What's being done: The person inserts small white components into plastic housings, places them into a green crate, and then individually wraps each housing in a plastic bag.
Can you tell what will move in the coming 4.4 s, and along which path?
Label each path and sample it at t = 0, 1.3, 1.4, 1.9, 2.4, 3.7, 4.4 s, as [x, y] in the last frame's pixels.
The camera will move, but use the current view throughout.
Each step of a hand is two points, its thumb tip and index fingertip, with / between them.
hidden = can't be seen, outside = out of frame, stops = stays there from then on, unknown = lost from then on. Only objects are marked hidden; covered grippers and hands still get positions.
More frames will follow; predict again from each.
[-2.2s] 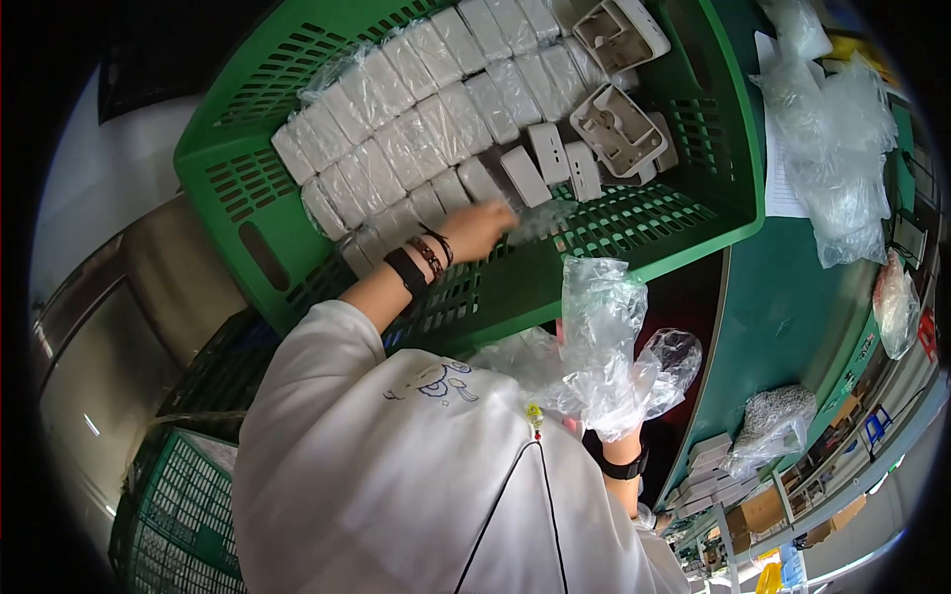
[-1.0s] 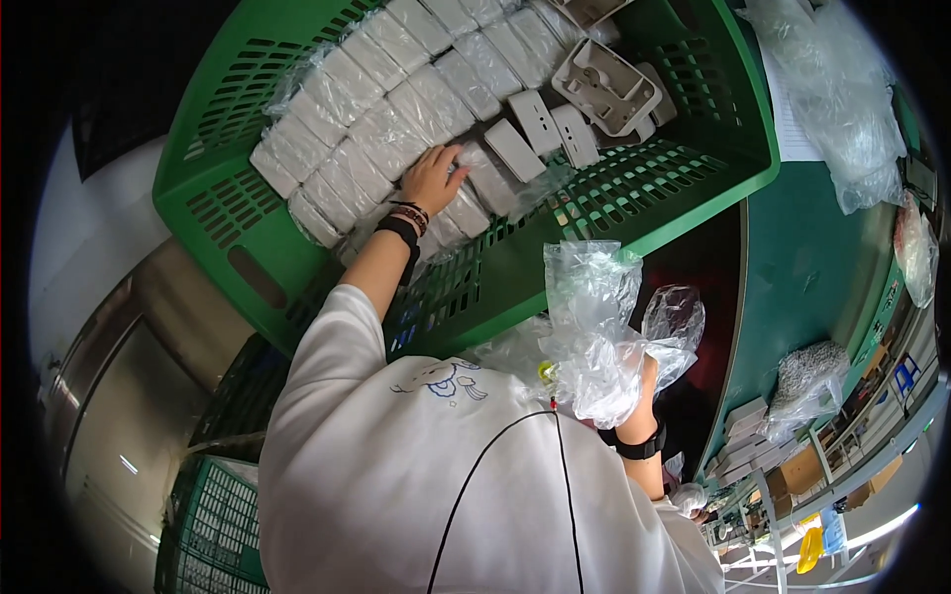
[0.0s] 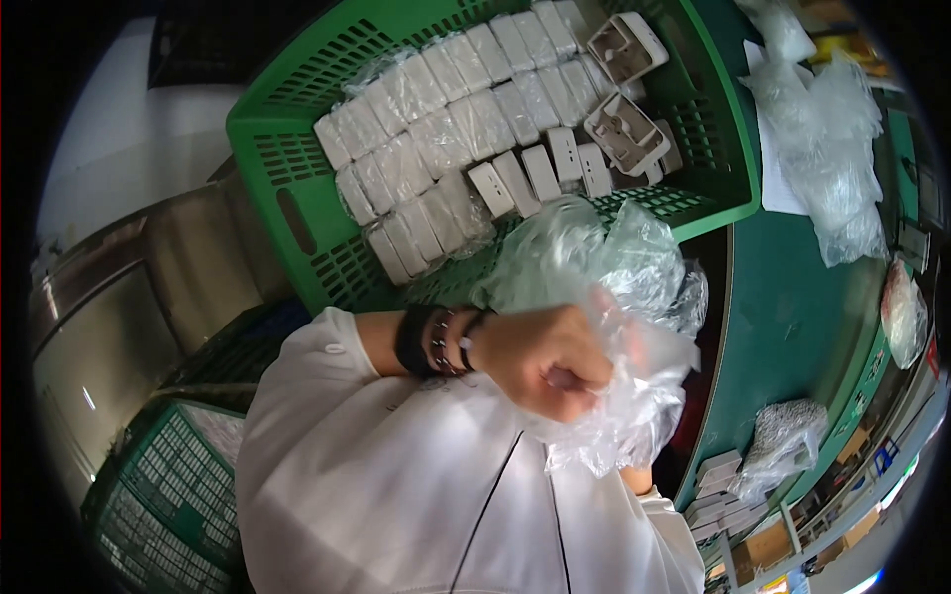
bunch of clear plastic bags: [617, 334] [567, 360] [567, 353] [573, 321] [622, 337] [627, 321] [724, 416]
left hand: [589, 398]/[562, 376] [461, 197]/[453, 194] [478, 229]/[466, 229] [480, 211]/[487, 205] [415, 232]/[404, 215] [369, 208]/[356, 218] [775, 403]/[752, 407]
right hand: [594, 347]/[607, 329] [564, 387]/[578, 374] [559, 378]/[573, 364] [581, 341]/[589, 305] [627, 374]/[654, 349] [615, 360]/[632, 327] [656, 392]/[726, 341]

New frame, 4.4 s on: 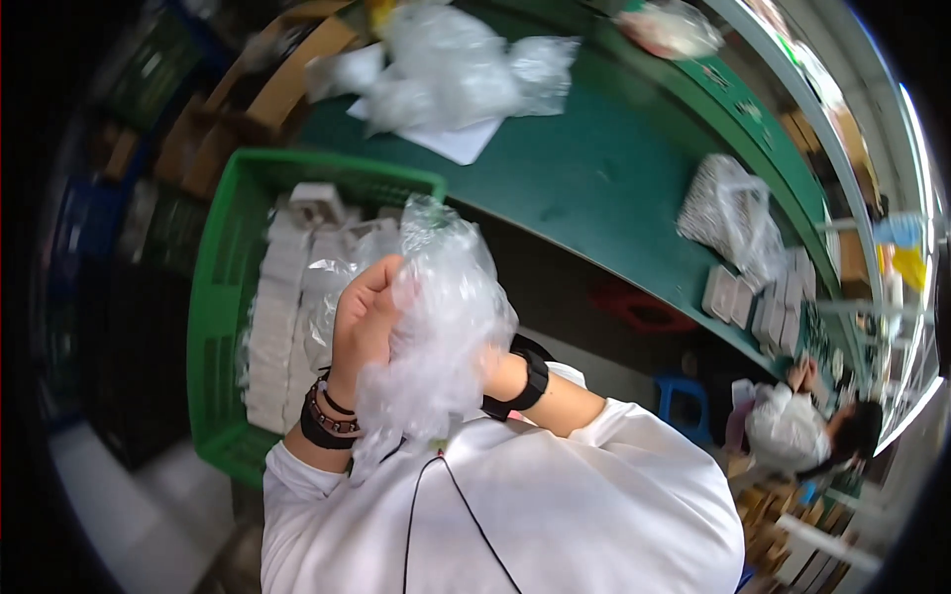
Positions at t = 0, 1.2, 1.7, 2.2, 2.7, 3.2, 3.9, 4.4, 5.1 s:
bunch of clear plastic bags: [438, 319] [672, 244] [673, 226] [730, 175] [677, 173] [654, 145] [675, 202] [650, 192] [640, 125]
clear plastic bag: hidden [665, 211] [626, 30] [655, 96] [655, 96] [655, 96] [655, 96] [655, 96] [647, 101]
left hand: [412, 283]/[416, 301] [712, 174]/[713, 166] outside [738, 185]/[743, 129] [723, 191]/[729, 167] [657, 127]/[656, 124] [680, 167]/[678, 134] [676, 126]/[682, 118] [691, 151]/[694, 141]
right hand: [401, 358]/[381, 300] [697, 215]/[681, 207] [700, 219]/[687, 208] [722, 186]/[709, 160] [703, 174]/[689, 157] [693, 180]/[718, 152] [694, 181]/[678, 175] [665, 179]/[658, 135] [664, 127]/[666, 113]

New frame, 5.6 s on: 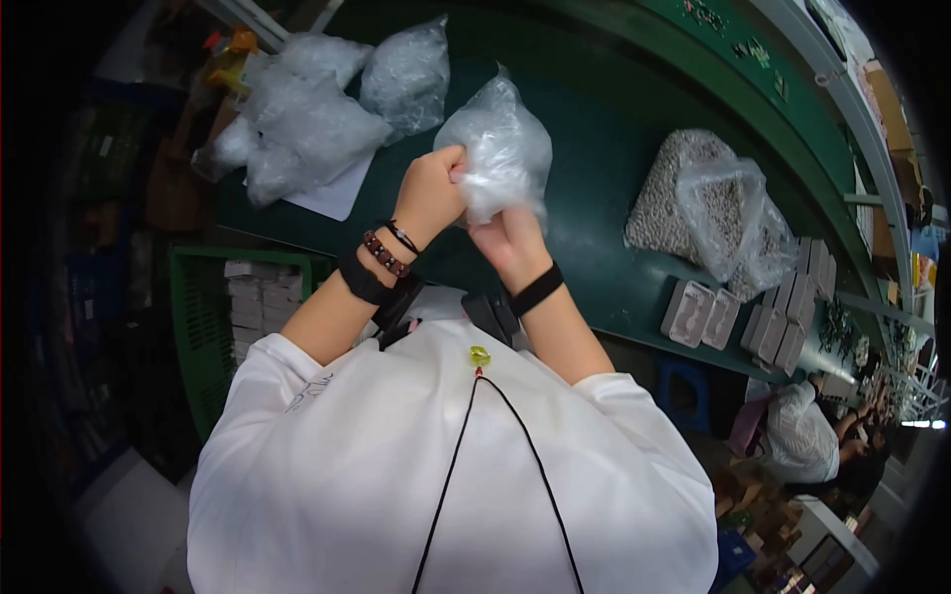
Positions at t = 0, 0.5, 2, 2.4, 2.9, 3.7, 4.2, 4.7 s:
bunch of clear plastic bags: [498, 151] [501, 147] hidden [457, 136] stops
clear plastic bag: [495, 146] [498, 150] hidden [459, 136] stops
white plastic housing: hidden hidden [245, 284] [300, 363] [320, 371] stops
white plastic housing: hidden hidden [319, 280] [319, 280] [323, 300] [315, 319] stops
left hand: [481, 184]/[460, 181] [487, 174]/[470, 157] [197, 553]/[200, 553] [158, 536]/[157, 542] [289, 356]/[278, 352] [290, 259]/[281, 262] [296, 275]/[285, 273] [298, 264]/[296, 264]
right hand: [512, 163]/[488, 150] [503, 171]/[506, 157] [252, 262]/[241, 250] [311, 342]/[302, 327] [299, 301]/[294, 294] [309, 288]/[305, 282] [316, 289]/[315, 287] [317, 294]/[317, 290]

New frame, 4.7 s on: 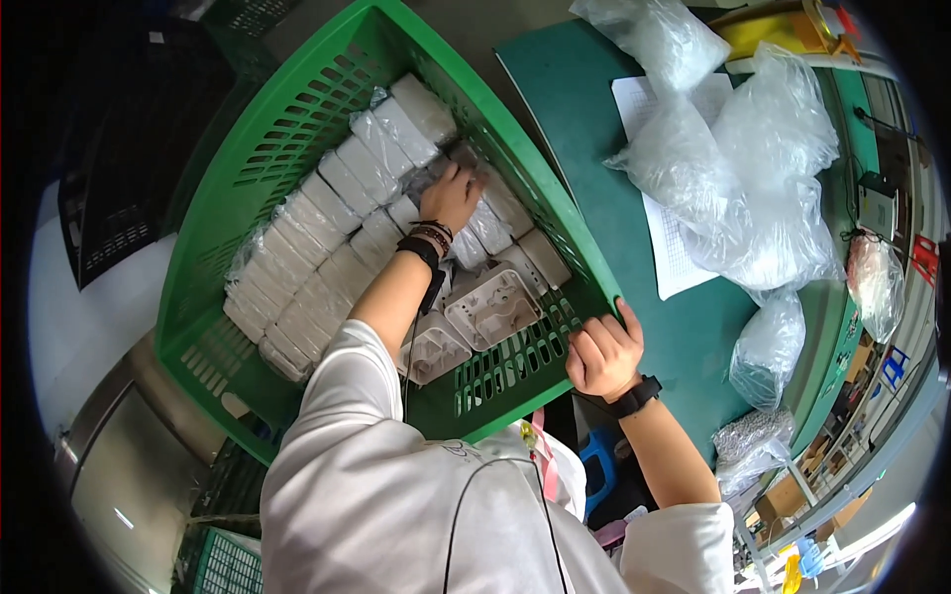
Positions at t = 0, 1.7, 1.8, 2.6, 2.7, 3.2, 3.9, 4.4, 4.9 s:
bunch of clear plastic bags: hidden hidden hidden [694, 432] [673, 427] [528, 357] [574, 212] [626, 401] [617, 410]
white plastic housing: [502, 200] [502, 200] [502, 200] [497, 222] [500, 223] [489, 197] [507, 220] stops
left hand: [483, 182]/[473, 172] [485, 180]/[466, 178] [473, 175]/[455, 175] [490, 219]/[493, 213] [487, 218]/[490, 214] [466, 157]/[477, 179] [415, 227]/[422, 218] [462, 243]/[456, 220] [411, 183]/[400, 166]
right hand: [576, 344]/[581, 342] [574, 326]/[579, 324] [575, 325]/[579, 321] [707, 427]/[708, 408] [688, 423]/[689, 403] [531, 358]/[570, 298] [598, 208]/[617, 209] [662, 429]/[692, 413] [642, 446]/[658, 433]

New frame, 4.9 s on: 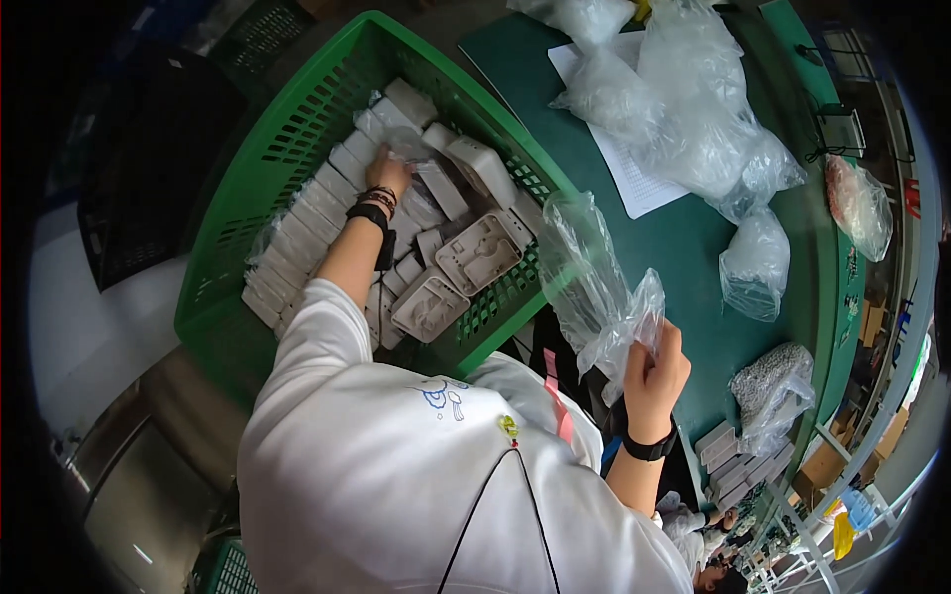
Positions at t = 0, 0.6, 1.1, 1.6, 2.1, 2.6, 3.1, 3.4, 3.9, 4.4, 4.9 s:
bunch of clear plastic bags: [606, 304] [595, 317] [547, 316] [603, 344] [589, 350] [574, 326] [564, 311] [596, 334] [564, 326] [594, 336] [634, 343]
left hand: [415, 170]/[405, 157] [435, 171]/[423, 154] [484, 276]/[502, 252] [411, 193]/[401, 176] [407, 185]/[399, 189] [440, 230]/[428, 238] [392, 201]/[375, 190] [400, 194]/[393, 193] [302, 173]/[318, 182] [406, 191]/[398, 180] [397, 189]/[392, 188]
right hand: [640, 342]/[650, 321] [634, 356]/[640, 335] [549, 365]/[548, 340] [612, 393]/[618, 374] [597, 398]/[603, 381] [561, 369]/[585, 335] [554, 342]/[571, 307] [591, 362]/[608, 333] [562, 356]/[578, 319] [608, 345]/[621, 324] [643, 365]/[660, 347]

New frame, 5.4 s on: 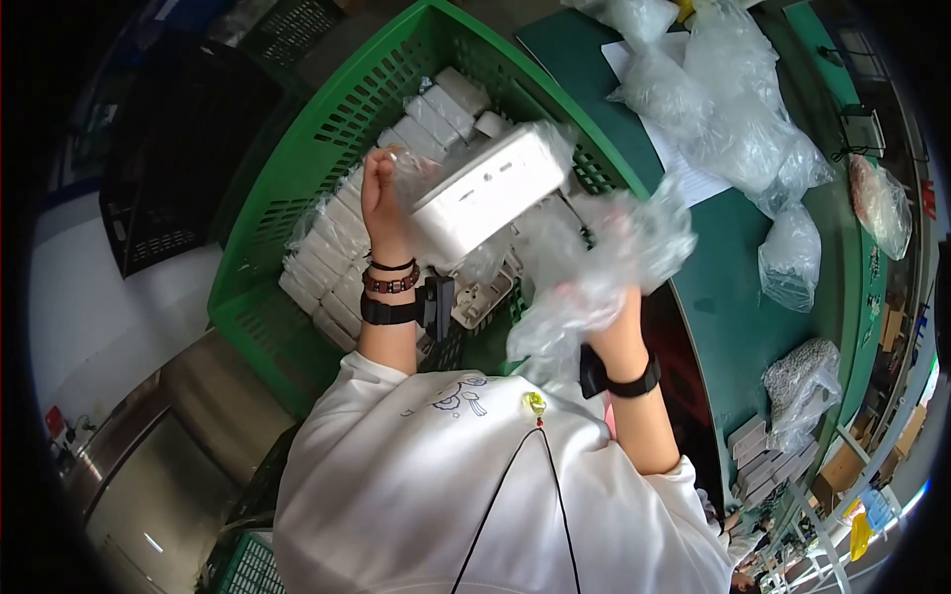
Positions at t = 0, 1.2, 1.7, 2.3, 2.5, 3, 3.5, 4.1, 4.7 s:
bunch of clear plastic bags: [602, 267] [693, 306] [687, 344] [681, 311] [642, 286] [617, 316] [621, 310] [563, 273] [558, 237]
white plastic housing: hidden [427, 243] [421, 239] [400, 202] [375, 207] [413, 208] stops
white plastic housing: hidden hidden [418, 261] [418, 261] [418, 261] [418, 261] [415, 266] [417, 280] [479, 257]
left hand: [385, 161]/[398, 156] [420, 223]/[406, 211] [393, 216]/[390, 221] [342, 182]/[341, 173] [315, 161]/[318, 150] [538, 312]/[544, 274] [405, 248]/[395, 246] [326, 245]/[354, 256] [452, 205]/[476, 200]
right hand: [563, 271]/[595, 217] [733, 338]/[746, 319] [669, 365]/[689, 339] [641, 345]/[663, 330] [613, 338]/[627, 312] [621, 332]/[620, 311] [649, 327]/[658, 307] [521, 306]/[527, 254] [552, 221]/[547, 201]

